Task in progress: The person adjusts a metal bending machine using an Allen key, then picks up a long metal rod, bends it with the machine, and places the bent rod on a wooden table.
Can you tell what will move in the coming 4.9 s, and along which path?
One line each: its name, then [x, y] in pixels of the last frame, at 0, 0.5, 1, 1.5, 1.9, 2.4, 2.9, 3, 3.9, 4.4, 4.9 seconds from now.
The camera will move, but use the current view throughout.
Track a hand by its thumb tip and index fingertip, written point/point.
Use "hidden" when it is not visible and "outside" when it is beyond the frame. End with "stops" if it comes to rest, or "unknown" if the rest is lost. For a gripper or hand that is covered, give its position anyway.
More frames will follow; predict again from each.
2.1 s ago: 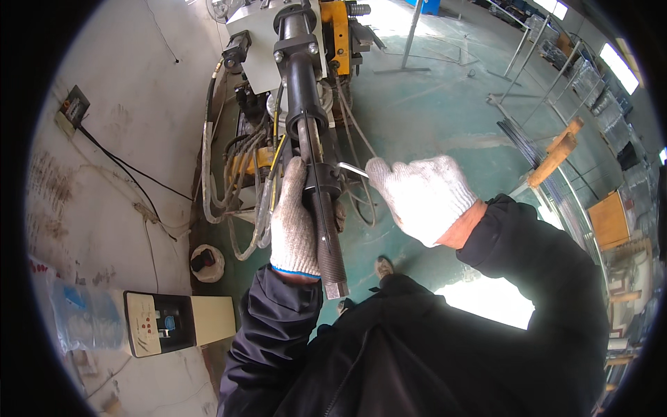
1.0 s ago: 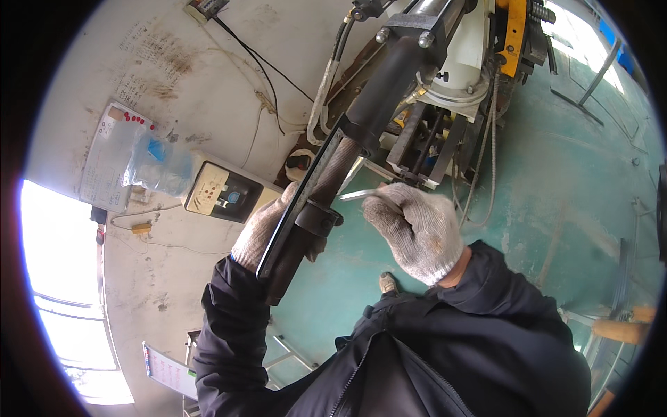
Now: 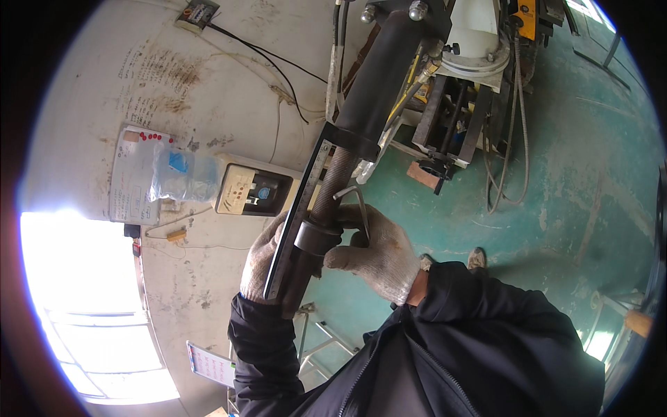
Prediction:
silver L-shaped Allen key: [364, 213] [360, 209] [364, 203] [441, 219] [423, 211] [412, 179] [422, 145] [423, 136] [436, 131] [439, 143] [466, 143]
left hand: [288, 224]/[307, 215] [287, 224]/[304, 212] [289, 225]/[308, 214] [365, 269]/[373, 260] [327, 234]/[337, 230] [301, 213]/[328, 212] [269, 209]/[305, 199] [271, 204]/[304, 198] [278, 195]/[319, 192] [293, 199]/[329, 194] [310, 186]/[337, 195]
right hand: [327, 252]/[329, 214] [321, 246]/[328, 212] [324, 245]/[319, 216] [424, 194]/[402, 206] [393, 224]/[390, 219] [400, 226]/[390, 205] [369, 208]/[367, 199] [357, 212]/[366, 202] [349, 234]/[387, 202] [371, 235]/[392, 220] [420, 217]/[381, 211]

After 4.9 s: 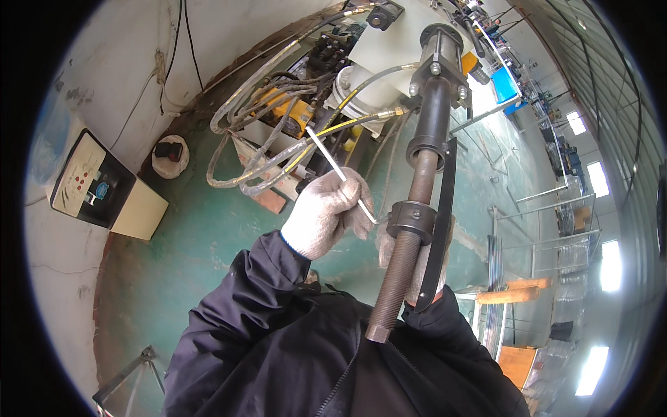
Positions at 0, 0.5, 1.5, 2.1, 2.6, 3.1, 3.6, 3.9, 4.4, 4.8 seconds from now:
silver L-shaped Allen key: [340, 173] [346, 155] [340, 165] [342, 193] [342, 272] [342, 290] [342, 297] stops
left hand: [354, 178]/[363, 195] [366, 170]/[368, 185] [301, 101]/[332, 112] [299, 105]/[302, 136] [353, 315]/[351, 312] [324, 226]/[326, 203] [328, 316]/[324, 320] [313, 294]/[310, 291] [277, 297]/[273, 295] [296, 304]/[291, 301]
right hand: [442, 217]/[401, 214] [446, 219]/[397, 214] [479, 208]/[403, 209] [458, 181]/[417, 194] [441, 181]/[408, 189] [437, 195]/[391, 198] [382, 322]/[378, 323] [364, 322]/[361, 326] [347, 309]/[346, 311] [351, 301]/[350, 302]

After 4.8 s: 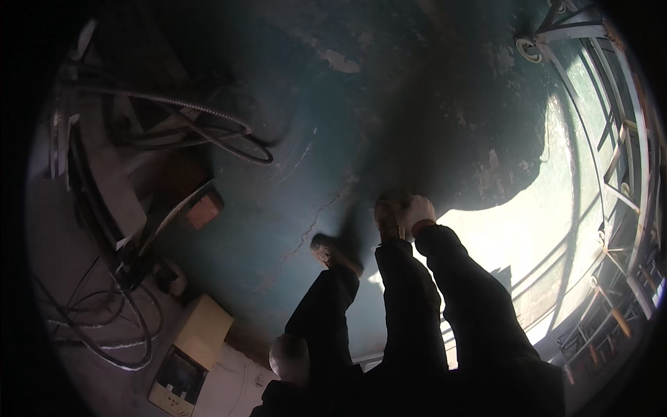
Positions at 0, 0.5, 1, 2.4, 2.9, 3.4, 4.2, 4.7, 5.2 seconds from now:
silver L-shaped Allen key: [345, 256] [253, 380] outside [88, 389] hidden hidden hidden outside [129, 415]
left hand: [299, 339]/[293, 339] outside outside unknown
right hand: [396, 205]/[399, 202] outside unknown

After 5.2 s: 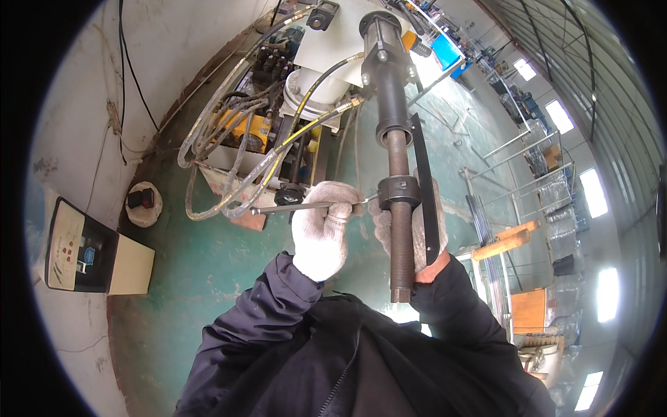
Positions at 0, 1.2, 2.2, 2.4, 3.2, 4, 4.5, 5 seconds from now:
silver L-shaped Allen key: [311, 205] [323, 161] [344, 147] [344, 149] [329, 153] [325, 188] [293, 158] [381, 140]
left hand: [350, 205]/[353, 199] [334, 160]/[341, 165] [354, 150]/[359, 156] [339, 120]/[349, 132] [296, 80]/[294, 101] [247, 141]/[259, 166] [300, 145]/[314, 156] [241, 239]/[253, 241]
right hand: [423, 176]/[389, 184] [426, 172]/[388, 191] [429, 174]/[387, 190] [427, 175]/[386, 190] [420, 164]/[384, 177] [421, 164]/[381, 173] [413, 163]/[381, 178] [379, 223]/[358, 221]

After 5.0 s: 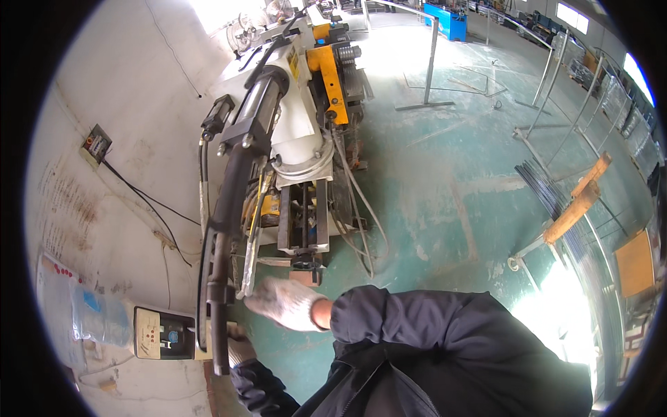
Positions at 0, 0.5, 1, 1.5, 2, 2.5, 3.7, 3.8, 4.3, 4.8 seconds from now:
silver L-shaped Allen key: [267, 217] [344, 166] [264, 26] hidden hidden hidden hidden hidden hidden hidden
left hand: [218, 319]/[226, 319] [353, 164]/[362, 170] [265, 33]/[258, 38] [234, 66]/[232, 69] [291, 27]/[288, 29] [456, 79]/[456, 81] [531, 120]/[531, 122] [534, 121]/[533, 123] [544, 134]/[544, 135] [549, 139]/[549, 141]
right hand: [252, 306]/[260, 300] [371, 202]/[369, 194] [441, 162]/[443, 163] [447, 140]/[449, 145] [460, 156]/[464, 163] [500, 170]/[496, 177] [525, 188]/[518, 197] [523, 188]/[517, 196] [524, 186]/[517, 194] [526, 184]/[521, 191]

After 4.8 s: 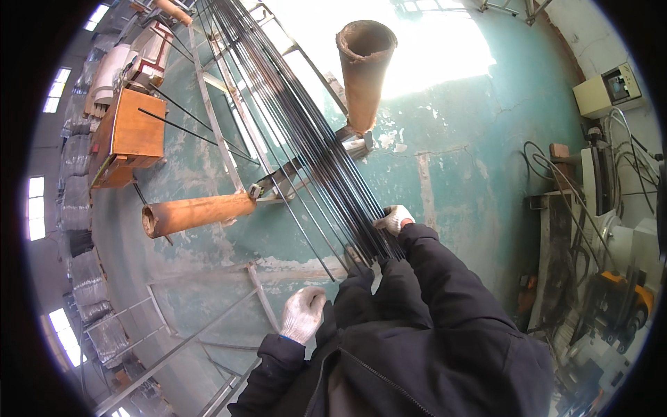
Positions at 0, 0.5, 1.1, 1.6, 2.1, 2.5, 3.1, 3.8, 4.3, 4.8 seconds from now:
small bunch of long dark metal rods: hidden hidden [324, 123] [328, 127] [317, 102] [326, 168] [407, 273] [573, 386] [598, 353] [602, 339]
left hand: [323, 298]/[323, 294] [344, 296]/[344, 291] [329, 300]/[330, 295] [325, 298]/[326, 293] [333, 293]/[332, 288] [342, 208]/[347, 213] [397, 225]/[412, 232] [623, 315]/[619, 318] [634, 227]/[630, 232] [630, 186]/[630, 185]
right hand: [375, 224]/[380, 217] [376, 222]/[384, 212] [374, 221]/[384, 212] [373, 220]/[384, 213] [387, 215]/[393, 218] [438, 358]/[443, 361] [476, 406]/[478, 405] [548, 414]/[549, 413] [574, 403]/[576, 399] [588, 383]/[589, 379]

